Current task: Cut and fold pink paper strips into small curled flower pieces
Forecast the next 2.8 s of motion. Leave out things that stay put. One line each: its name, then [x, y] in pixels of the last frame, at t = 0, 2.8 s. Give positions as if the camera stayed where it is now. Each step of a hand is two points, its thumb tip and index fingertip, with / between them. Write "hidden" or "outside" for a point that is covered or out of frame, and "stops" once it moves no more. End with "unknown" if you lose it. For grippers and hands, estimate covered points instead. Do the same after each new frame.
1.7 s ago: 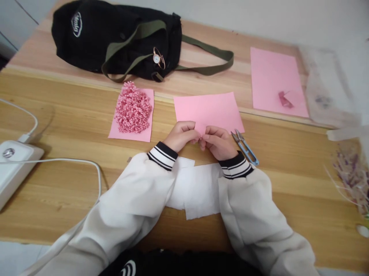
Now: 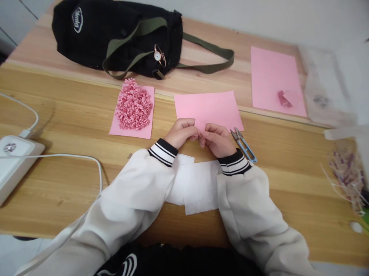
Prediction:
left hand: [200, 132]/[199, 135] [198, 128]/[190, 132]

